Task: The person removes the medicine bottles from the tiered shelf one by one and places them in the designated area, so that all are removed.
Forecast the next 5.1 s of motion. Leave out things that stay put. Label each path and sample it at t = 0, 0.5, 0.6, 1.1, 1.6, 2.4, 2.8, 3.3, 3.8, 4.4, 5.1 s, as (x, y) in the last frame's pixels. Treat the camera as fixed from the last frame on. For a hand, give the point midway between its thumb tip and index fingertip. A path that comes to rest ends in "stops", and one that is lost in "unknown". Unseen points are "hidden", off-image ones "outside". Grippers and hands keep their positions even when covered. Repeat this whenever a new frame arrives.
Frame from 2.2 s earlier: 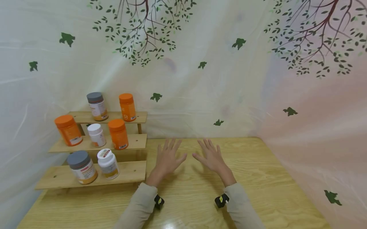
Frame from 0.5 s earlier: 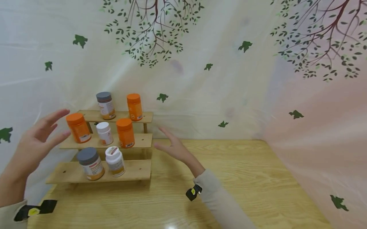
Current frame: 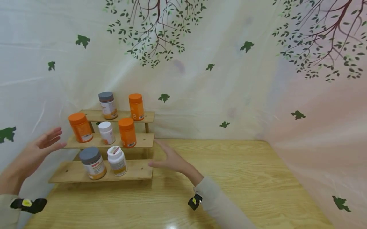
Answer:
wooden three-tier shelf: (108, 146) (108, 146) (108, 146) (108, 147) (114, 147) (133, 149) (146, 149) (161, 149) (170, 147) (177, 147) (176, 147)
orange medicine bottle: (136, 107) (136, 107) (136, 107) (136, 107) (142, 108) (160, 109) (171, 110) (185, 110) (193, 110) (199, 109) (200, 110)
medicine bottle with grey lid: (108, 106) (108, 106) (108, 106) (108, 106) (114, 106) (131, 108) (144, 109) (157, 109) (166, 108) (173, 108) (173, 108)
left hand: (64, 134) (72, 140) (72, 141) (73, 141) (80, 143) (98, 145) (111, 145) (126, 144) (135, 143) (143, 143) (144, 140)
right hand: (152, 150) (150, 143) (150, 142) (151, 140) (156, 140) (173, 143) (185, 144) (198, 143) (206, 143) (213, 143) (213, 143)

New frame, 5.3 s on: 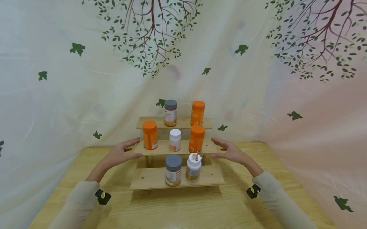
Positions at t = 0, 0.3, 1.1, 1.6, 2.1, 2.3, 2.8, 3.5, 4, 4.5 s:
right hand: (213, 146) (213, 146) (214, 112) (207, 105) (203, 106) (203, 106) (201, 107) stops

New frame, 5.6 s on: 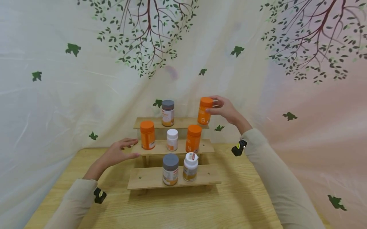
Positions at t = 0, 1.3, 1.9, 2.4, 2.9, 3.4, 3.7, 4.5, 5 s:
orange medicine bottle: (205, 111) (225, 129) (226, 137) (225, 142) (222, 145) (221, 146) stops
right hand: (207, 105) (227, 123) (227, 132) (226, 137) (223, 140) stops

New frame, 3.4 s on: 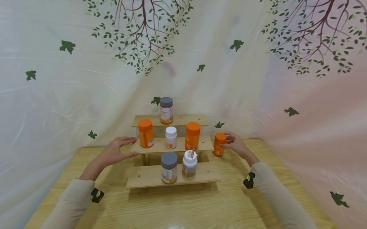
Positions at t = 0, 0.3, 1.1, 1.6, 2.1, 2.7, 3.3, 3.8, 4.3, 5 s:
orange medicine bottle: (219, 144) (219, 145) (217, 145) (213, 146) (190, 150) stops
right hand: (221, 140) (221, 140) (221, 140) (222, 138) (225, 126) (213, 101) (190, 95) (175, 96) (170, 99) (167, 104)

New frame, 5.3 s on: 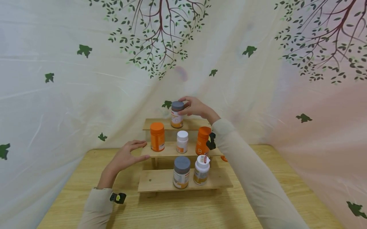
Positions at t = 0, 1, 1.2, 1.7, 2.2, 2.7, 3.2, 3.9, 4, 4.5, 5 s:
medicine bottle with grey lid: (177, 114) (176, 116) (176, 114) (174, 109) (184, 103) (201, 100) (220, 105) (237, 122) (239, 124) (247, 132) (248, 137)
right hand: (179, 108) (177, 109) (177, 108) (177, 102) (187, 96) (205, 93) (223, 98) (239, 116) (242, 119) (250, 127) (251, 133)

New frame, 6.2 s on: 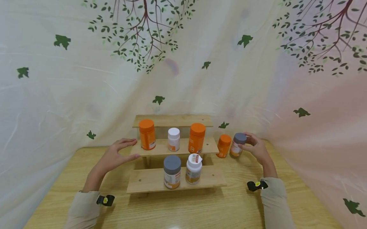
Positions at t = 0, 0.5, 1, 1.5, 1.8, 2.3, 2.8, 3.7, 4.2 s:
right hand: (241, 139) (239, 141) (238, 141) (239, 140) (240, 137) (239, 129) (226, 124) (198, 130) (198, 131)

